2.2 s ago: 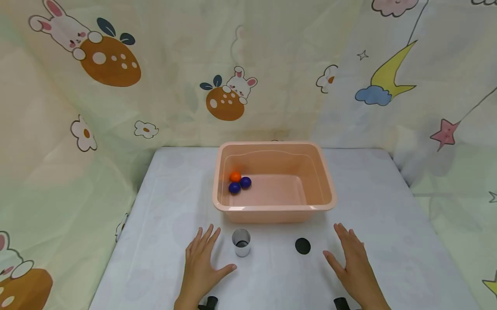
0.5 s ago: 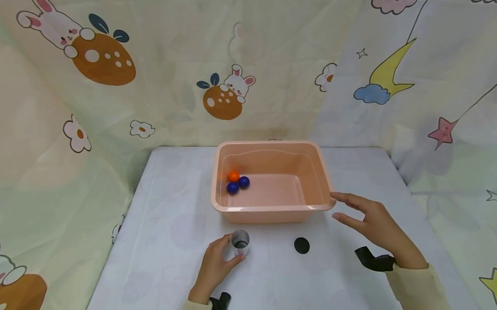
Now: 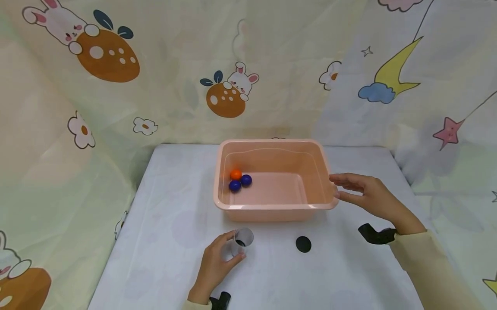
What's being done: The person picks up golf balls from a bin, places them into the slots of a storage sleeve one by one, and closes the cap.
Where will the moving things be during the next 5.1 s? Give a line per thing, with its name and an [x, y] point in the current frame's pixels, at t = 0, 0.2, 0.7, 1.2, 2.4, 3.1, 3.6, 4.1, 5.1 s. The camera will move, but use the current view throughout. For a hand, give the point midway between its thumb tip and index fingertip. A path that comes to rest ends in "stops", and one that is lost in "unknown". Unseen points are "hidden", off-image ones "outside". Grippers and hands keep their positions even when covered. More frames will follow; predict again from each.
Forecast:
clear plastic ball sleeve: [240, 242] [239, 243] [231, 243] [226, 242] [221, 242] [221, 241] [221, 240] [223, 236] [227, 234]
left hand: [242, 245] [238, 245] [232, 245] [226, 246] [222, 246] [222, 244] [222, 243] [224, 239] [228, 237]
right hand: [334, 188] [329, 185] [308, 187] [292, 173] [266, 169] [256, 172] unknown

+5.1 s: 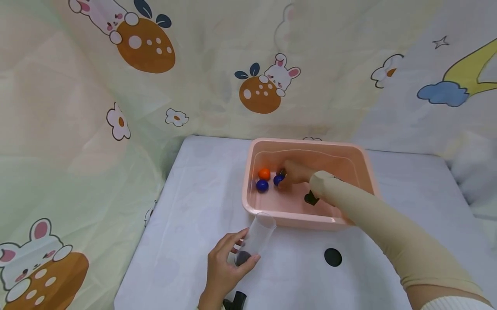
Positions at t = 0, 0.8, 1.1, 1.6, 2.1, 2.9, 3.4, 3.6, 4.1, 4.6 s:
clear plastic ball sleeve: [255, 240] [264, 238] [265, 238] [268, 238] [272, 238] [279, 239] stops
blue golf ball: [279, 180] [299, 175] [304, 177] [309, 182] [309, 196] [303, 218] [300, 220] [298, 223] [270, 257] [269, 258]
left hand: [256, 243] [265, 243] [266, 242] [270, 241] [273, 240] [281, 244] stops
right hand: [286, 181] [299, 177] [303, 177] [310, 182] [309, 198] [301, 219] [299, 221] [299, 221] [298, 218] [299, 184]

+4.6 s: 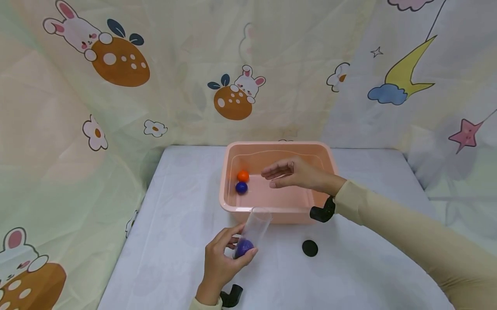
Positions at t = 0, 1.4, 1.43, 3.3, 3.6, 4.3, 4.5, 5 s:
clear plastic ball sleeve: [253, 233] [250, 233] [250, 233] [243, 233] stops
blue golf ball: [241, 187] [241, 187] [241, 187] [238, 189] [238, 190] [243, 178] [246, 177] [253, 175]
left hand: [252, 238] [250, 238] [250, 238] [243, 239] stops
right hand: [268, 180] [247, 181] [246, 181] [283, 202] [240, 192] [244, 180] [247, 177] [256, 175]

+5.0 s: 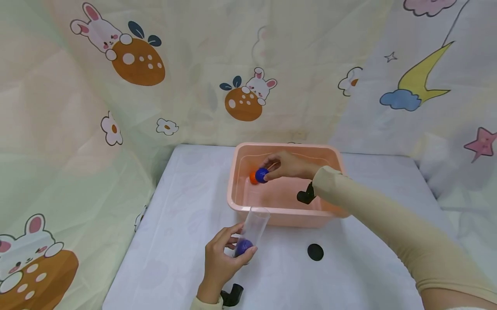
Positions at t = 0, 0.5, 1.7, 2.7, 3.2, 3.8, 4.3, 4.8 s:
clear plastic ball sleeve: [252, 232] [254, 232] [261, 232] [262, 231] [261, 232] [258, 231] [254, 231] [253, 231]
blue golf ball: [262, 175] [268, 178] [272, 210] [260, 234] [259, 234] [256, 234] stops
left hand: [252, 237] [254, 236] [262, 236] [261, 236] [260, 236] [258, 235] stops
right hand: [264, 175] [271, 178] [274, 211] [277, 169] [262, 168] [250, 170] [248, 175] [245, 180]

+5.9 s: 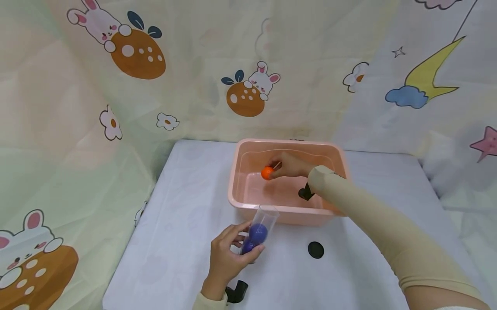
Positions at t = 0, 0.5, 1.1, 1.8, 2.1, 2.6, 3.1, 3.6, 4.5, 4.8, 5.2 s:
clear plastic ball sleeve: [259, 231] [260, 229] [261, 227] [264, 228] [265, 231] [271, 241] [274, 244] [276, 244] [278, 240] stops
blue golf ball: [250, 246] [251, 245] [252, 242] [256, 243] [259, 246] [267, 251] hidden hidden hidden hidden hidden
blue golf ball: [258, 233] [259, 231] [260, 229] [264, 230] [265, 233] [269, 244] hidden hidden hidden hidden hidden
orange golf ball: [267, 173] [271, 174] [275, 187] [274, 210] [272, 217] [274, 232] [275, 241] [276, 242] [279, 234] stops
round black cap: [316, 250] [316, 250] [316, 250] [316, 250] [316, 250] [316, 250] [316, 250] [316, 250] [306, 236] [298, 232] [286, 233]
left hand: [259, 235] [260, 233] [261, 230] [264, 233] [266, 234] [273, 244] [278, 248] [280, 248] [278, 239] stops
right hand: [268, 175] [273, 176] [278, 188] [277, 208] [282, 212] [315, 237] [326, 245] [322, 250] [308, 239] [299, 233] [284, 235]

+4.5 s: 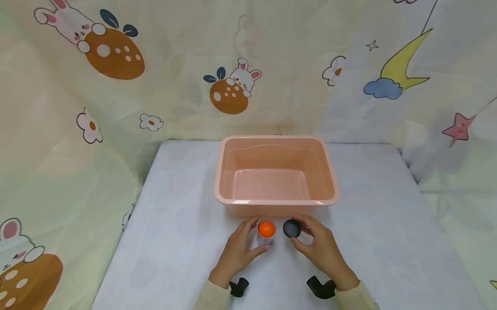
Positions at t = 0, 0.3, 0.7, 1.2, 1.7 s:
round black cap: [292, 228] [284, 225] [272, 226] [263, 230] hidden
right hand: [294, 230] [285, 225] [270, 229] [263, 234] unknown

